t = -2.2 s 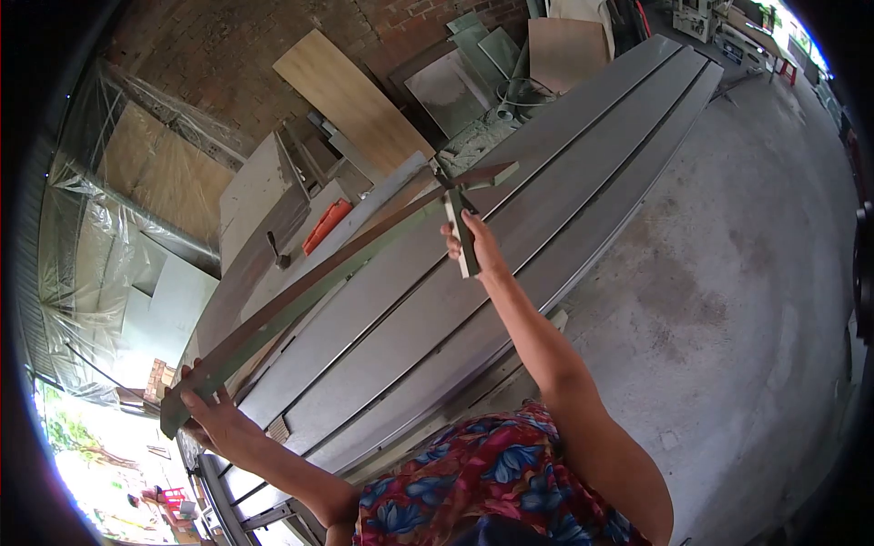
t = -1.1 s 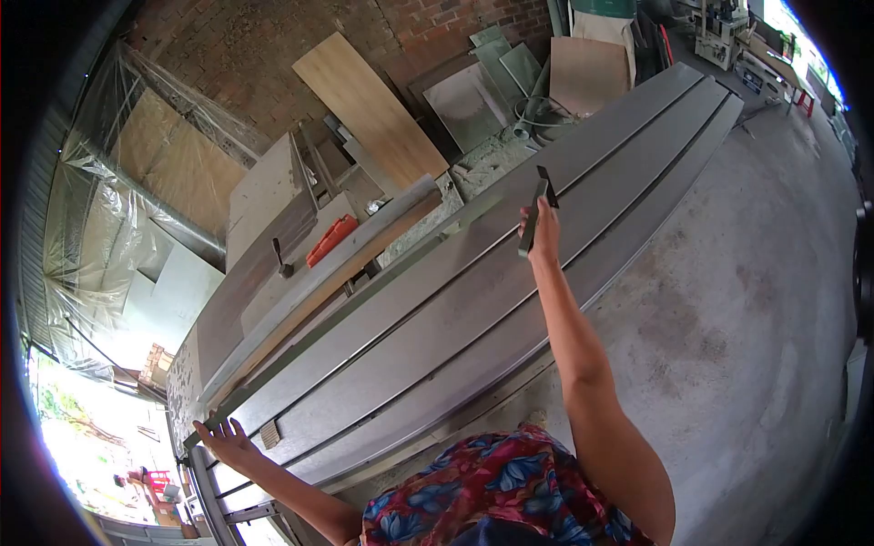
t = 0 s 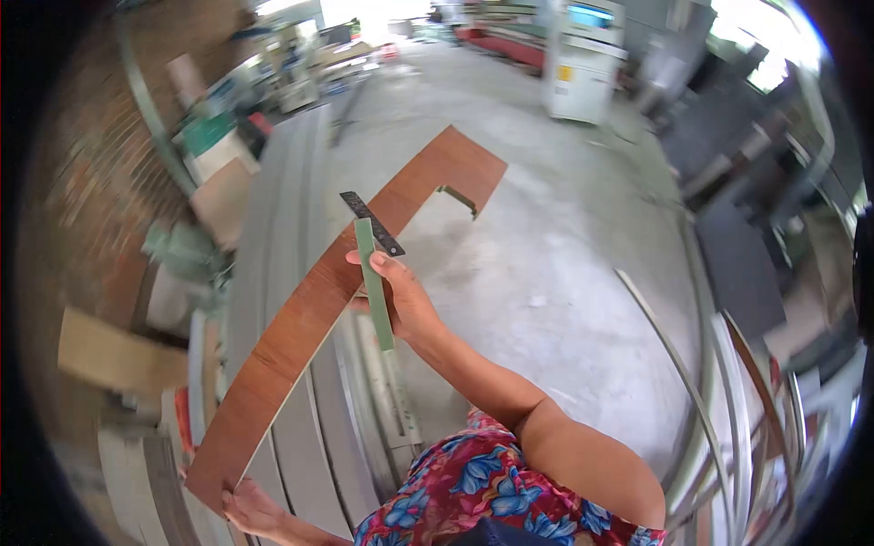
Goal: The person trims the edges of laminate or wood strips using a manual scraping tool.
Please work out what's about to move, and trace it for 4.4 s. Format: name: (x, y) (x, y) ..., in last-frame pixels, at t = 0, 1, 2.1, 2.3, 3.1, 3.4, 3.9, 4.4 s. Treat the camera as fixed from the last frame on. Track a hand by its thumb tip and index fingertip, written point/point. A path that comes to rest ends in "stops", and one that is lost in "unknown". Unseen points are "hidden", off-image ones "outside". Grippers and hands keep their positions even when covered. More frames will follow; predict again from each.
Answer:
notched brown laminate board: (325, 291) (746, 402) (748, 489) stops
scraper blade with green block: (373, 270) (773, 422) (769, 505) (764, 517) outside outside (743, 540) (817, 408)
long thin green-edged wood strip: (699, 403) (699, 403) (699, 403) (699, 403) (733, 519) (726, 509) (738, 466) (760, 322)
left hand: (216, 503)/(185, 465) (676, 340)/(670, 335) (735, 425)/(731, 419) (742, 423)/(748, 407) (704, 446)/(717, 440) (708, 451)/(718, 446) (719, 444)/(730, 437) (652, 302)/(633, 258)
right hand: (376, 252)/(353, 260) (780, 420)/(772, 419) (777, 504)/(772, 503) (774, 515)/(768, 513) unknown

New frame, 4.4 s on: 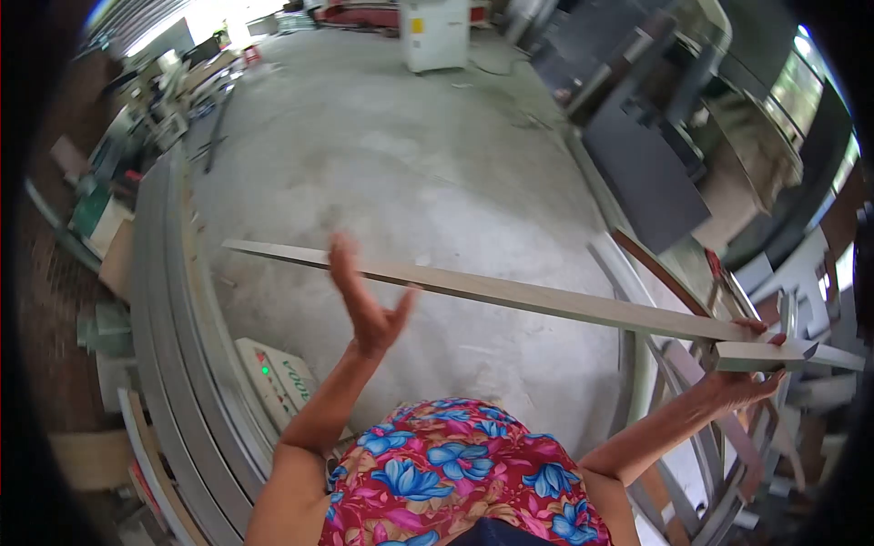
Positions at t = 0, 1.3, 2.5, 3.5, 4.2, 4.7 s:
scraper blade with green block: (762, 356) (327, 251) (239, 345) (316, 292) (339, 239) (276, 331)
long thin green-edged wood strip: (546, 302) (267, 354) (194, 362) (214, 369) (148, 400) (152, 476)
left hand: (413, 278)/(351, 240) (138, 535)/(138, 531) (86, 420)/(83, 408) (77, 416)/(74, 408) unknown
right hand: (779, 372)/(777, 333) (324, 230)/(321, 240) (236, 332)/(234, 360) (312, 278)/(305, 297) (334, 224)/(331, 236) (272, 332)/(268, 317)

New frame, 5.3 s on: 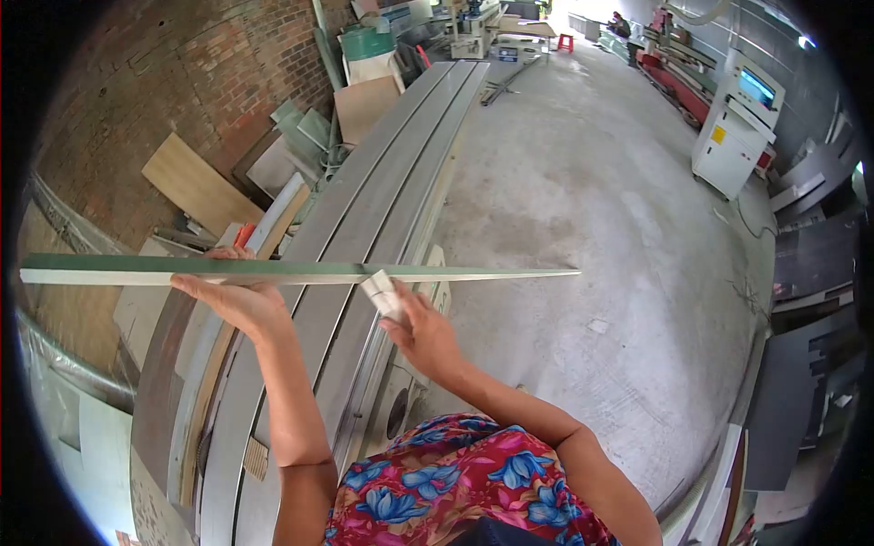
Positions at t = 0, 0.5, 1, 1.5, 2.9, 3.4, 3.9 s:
scraper blade with green block: (386, 298) (435, 295) (537, 250) (573, 232) (523, 215) (462, 253) (410, 281)
long thin green-edged wood strip: (307, 273) (350, 254) (449, 206) (467, 196) (516, 198) (401, 269) (302, 301)
left hand: (170, 286)/(219, 261) (168, 264)/(227, 239) (221, 52)/(246, 75) outside (376, 166)/(396, 204) (129, 510)/(161, 522) unknown
right hand: (387, 322)/(399, 279) (439, 283)/(413, 292) (542, 239)/(521, 245) (583, 221)/(566, 222) (530, 206)/(494, 208) (471, 249)/(440, 246) (413, 275)/(390, 272)

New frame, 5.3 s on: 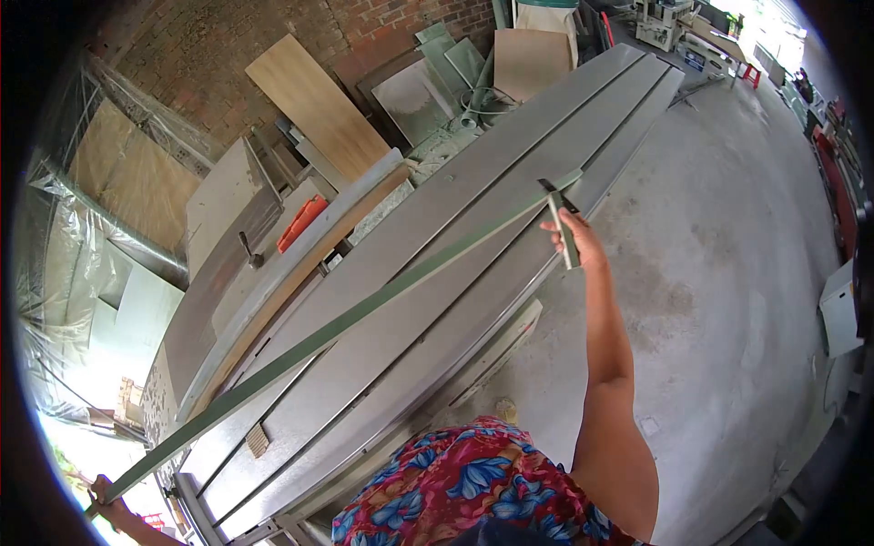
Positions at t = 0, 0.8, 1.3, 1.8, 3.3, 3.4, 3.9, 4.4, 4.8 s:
scraper blade with green block: (561, 224) (486, 277) (477, 263) (491, 286) (341, 443) (386, 414) (514, 314) (539, 277) (600, 210)
long thin green-edged wood strip: (341, 324) (332, 332) (320, 356) (326, 400) (354, 372) (345, 377) (364, 367) (404, 328) (444, 286)
left hand: (87, 479)/(95, 492) (118, 494)/(116, 479) (130, 510)/(126, 496) (130, 521)/(128, 511) (169, 530)/(168, 520) (173, 534)/(164, 516) outside/(156, 525) (155, 520)/(144, 492) (145, 490)/(138, 466)
right hand: (562, 209)/(557, 213) (499, 259)/(468, 253) (488, 245)/(462, 234) (500, 271)/(478, 255) (345, 464)/(352, 457) (384, 428)/(382, 422) (507, 308)/(497, 296) (535, 273)/(523, 267) (599, 193)/(584, 197)

